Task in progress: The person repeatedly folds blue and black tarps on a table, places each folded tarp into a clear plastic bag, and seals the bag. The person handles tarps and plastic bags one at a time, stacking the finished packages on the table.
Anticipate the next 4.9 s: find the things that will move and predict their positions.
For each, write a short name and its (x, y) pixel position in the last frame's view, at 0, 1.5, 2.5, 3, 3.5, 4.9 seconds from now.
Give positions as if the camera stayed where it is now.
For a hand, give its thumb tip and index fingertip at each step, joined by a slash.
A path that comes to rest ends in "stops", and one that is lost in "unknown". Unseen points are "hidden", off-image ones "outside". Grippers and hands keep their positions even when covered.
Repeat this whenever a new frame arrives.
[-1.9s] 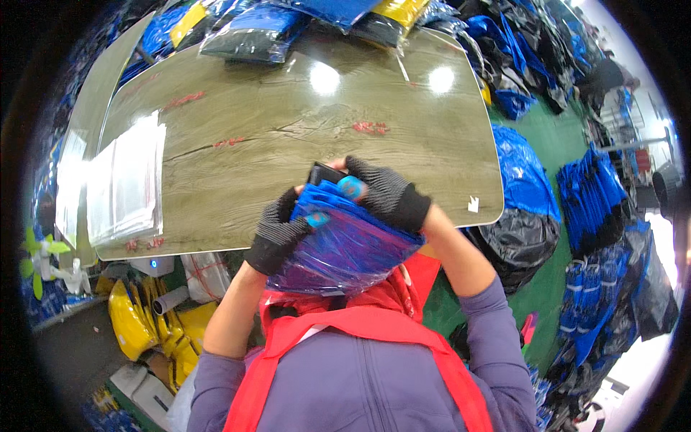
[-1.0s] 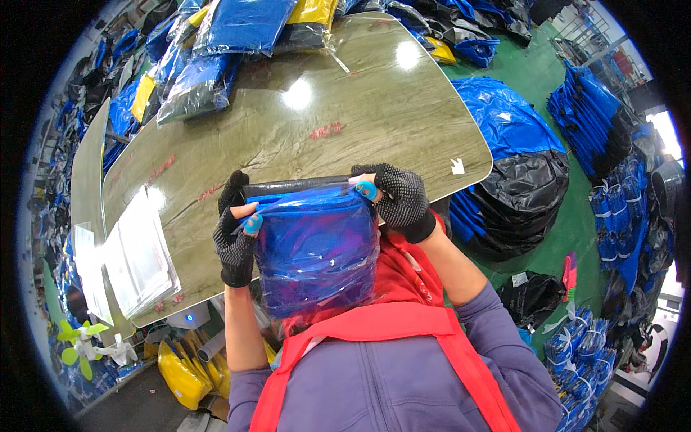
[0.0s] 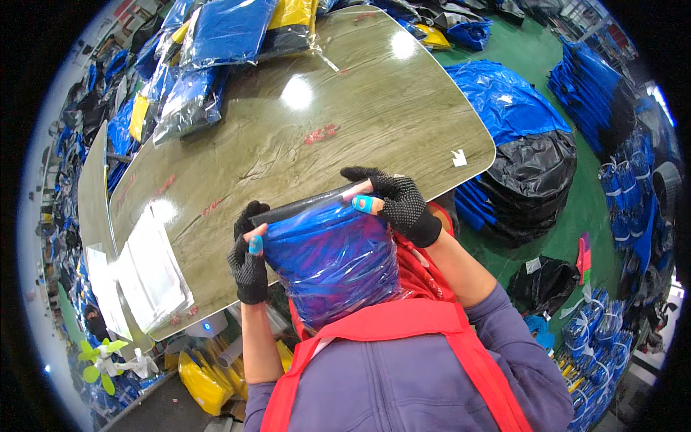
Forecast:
folded blue and black tarp: (329, 257) (351, 256) (334, 257) (344, 200) (331, 244) (336, 239)
clear plastic bag: (329, 259) (351, 256) (333, 253) (340, 182) (327, 234) (334, 228)
thin clear adhesive liner strip: hidden hidden hidden hidden (335, 147) (399, 53)
left hand: (258, 235)/(265, 223) (309, 247)/(312, 236) (272, 207)/(274, 202) (230, 135)/(227, 109) (277, 215)/(273, 205) (244, 173)/(254, 168)
right hand: (358, 202)/(347, 192) (338, 213)/(344, 163) (367, 164)/(367, 160) (297, 108)/(295, 106) (347, 162)/(347, 163) (403, 23)/(404, 33)

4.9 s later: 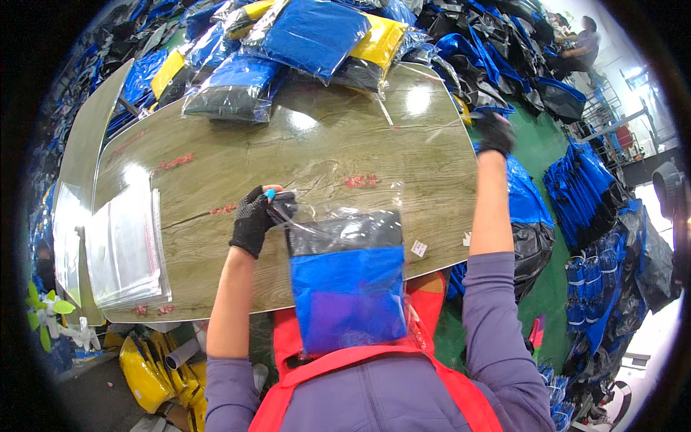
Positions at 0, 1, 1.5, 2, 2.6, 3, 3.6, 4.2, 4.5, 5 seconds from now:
folded blue and black tarp: (348, 283) (343, 289) (329, 263) (204, 68) (206, 57) hidden hidden hidden hidden hidden
clear plastic bag: (348, 272) (343, 287) (329, 263) (204, 68) (206, 57) hidden hidden hidden hidden hidden
blue and black tarp with straps: (526, 221) (526, 221) (526, 221) (526, 221) (526, 221) (526, 221) (504, 202) (347, 207) (332, 211) (314, 216)
packaged yellow and black tarp: (373, 49) (373, 49) (373, 49) (345, 15) (357, 9) stops
packaged blue tarp: (311, 36) (311, 36) (311, 36) (290, 25) (295, 40) stops
thin clear adhesive liner strip: (445, 127) (409, 144) (409, 144) (409, 144) (409, 144) (412, 137) (397, 255) hidden hidden hidden
left hand: (276, 188)/(286, 187) (267, 261)/(282, 246) (301, 273)/(252, 227) (223, 95)/(221, 64) (221, 84)/(219, 71) (423, 191)/(435, 179) (341, 229)/(340, 225) (203, 170)/(219, 147) (175, 211)/(177, 191) (173, 215)/(156, 211)
right hand: (470, 110)/(466, 118) (409, 256)/(398, 242) (387, 245)/(399, 198) (324, 60)/(317, 41) (440, 90)/(440, 70) (439, 244)/(446, 241) (545, 206)/(545, 200) (478, 216)/(498, 206) (472, 178)/(474, 171) (481, 183)/(482, 177)

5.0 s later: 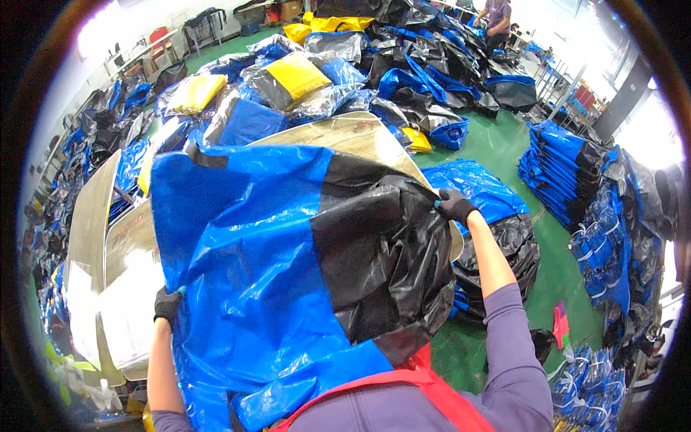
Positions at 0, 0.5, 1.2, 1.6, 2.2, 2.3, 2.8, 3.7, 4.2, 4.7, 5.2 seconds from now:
blue and black tarp with straps: (297, 270) (308, 240) (301, 257) (303, 239) (305, 231) (304, 230) (286, 258) (287, 272) (292, 270) (289, 272) (293, 263)
left hand: (176, 283)/(162, 281) (401, 315)/(400, 275) (172, 270)/(176, 272) (171, 260)/(180, 255) (191, 256)/(196, 257) (196, 255)/(201, 257) (168, 271)/(157, 271) (189, 368)/(165, 364) (202, 345)/(189, 321) (338, 311)/(334, 295) (158, 216)/(155, 214)
right hand: (435, 198)/(437, 193) (347, 121)/(348, 120) (414, 203)/(422, 205) (426, 204)/(427, 209) (428, 208)/(427, 206) (425, 208)/(425, 205) (441, 216)/(442, 211) (373, 188)/(378, 161) (369, 186)/(371, 170) (357, 181)/(367, 166) (380, 185)/(379, 160)

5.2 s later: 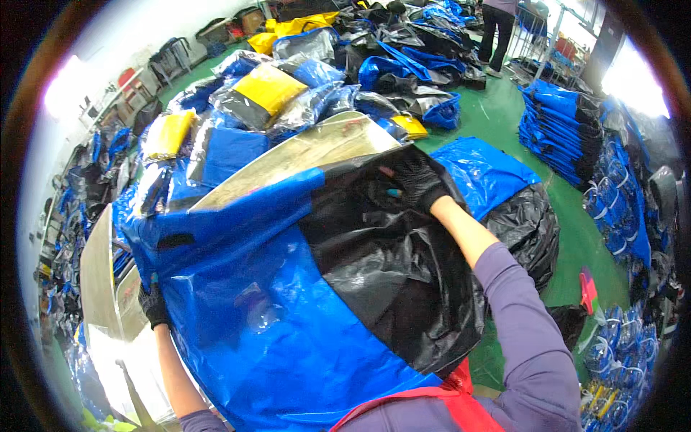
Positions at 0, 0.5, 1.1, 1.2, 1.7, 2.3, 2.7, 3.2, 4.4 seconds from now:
blue and black tarp with straps: (308, 286) (318, 275) (338, 303) (338, 305) (331, 307) (342, 311) (349, 313) (351, 304) (318, 294)
left hand: (158, 271)/(156, 269) (309, 280)/(298, 256) (228, 287)/(220, 275) (219, 287)/(211, 275) (365, 274)/(362, 249) (174, 316)/(167, 311) (266, 336)/(252, 298) (350, 272)/(352, 248) (237, 407)/(225, 387)
right hand: (383, 191)/(376, 164) (371, 213)/(366, 190) (402, 256)/(382, 252) (398, 260)/(382, 255) (370, 207)/(355, 196) (404, 274)/(386, 268) (393, 230)/(387, 197) (457, 317)/(434, 286) (419, 220)/(422, 216)

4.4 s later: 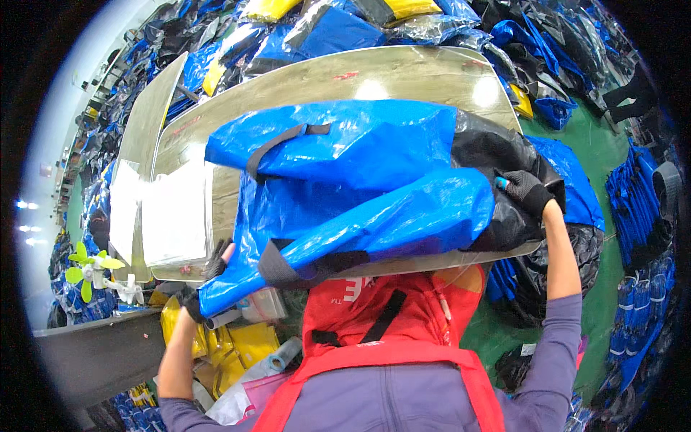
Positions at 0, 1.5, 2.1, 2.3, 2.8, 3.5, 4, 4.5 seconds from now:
blue and black tarp with straps: (373, 194) (412, 206) (428, 220) (416, 214) (396, 215) (407, 210) (407, 205) (370, 220)
left hand: (234, 272)/(232, 248) (417, 256)/(438, 216) (436, 243)/(458, 231) (392, 244)/(414, 225) (213, 238)/(218, 226) (405, 201)/(400, 162) (471, 230)/(470, 184) (447, 278)/(458, 257)
right hand: (498, 182)/(500, 180) (467, 252)/(478, 210) (488, 186)/(499, 175) (471, 174)/(481, 166) (477, 171)/(490, 172) (469, 179)/(482, 178) (538, 203)/(559, 191) (428, 242)/(439, 193)

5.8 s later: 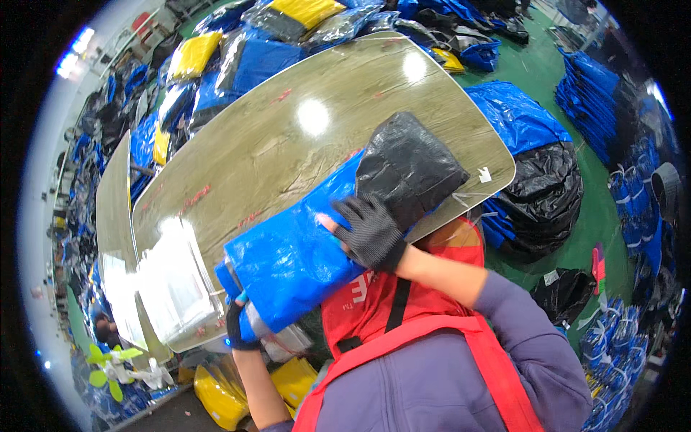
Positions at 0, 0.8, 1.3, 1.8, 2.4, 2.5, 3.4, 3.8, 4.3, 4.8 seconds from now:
blue and black tarp with straps: (335, 227) (381, 187) (404, 182) (422, 207) (378, 196) (390, 192) (391, 192) (391, 194) (389, 197) (421, 183)
clear plastic bag: hidden hidden hidden hidden (169, 287) (176, 284) (260, 231) (263, 237) (263, 237) (272, 226)
small bunch of clear plastic bags: hidden hidden hidden hidden (166, 288) (170, 287) (195, 257) (209, 243) (198, 245) (201, 253)
left hand: (237, 295)/(243, 276) (395, 192)/(396, 162) (411, 179)/(411, 145) (399, 173)/(406, 157) (245, 252)/(237, 247) (192, 268)/(188, 268) (257, 241)/(254, 242) (200, 269)/(188, 270) (183, 267)/(178, 264) (256, 236)/(252, 233)
right hand: (340, 243)/(323, 218) (352, 245)/(347, 216) (409, 189)/(425, 141) (454, 219)/(444, 197) (416, 193)/(409, 173) (422, 186)/(421, 167) (426, 186)/(421, 171) (426, 187)/(421, 171) (425, 189)/(420, 172) (457, 178)/(451, 172)

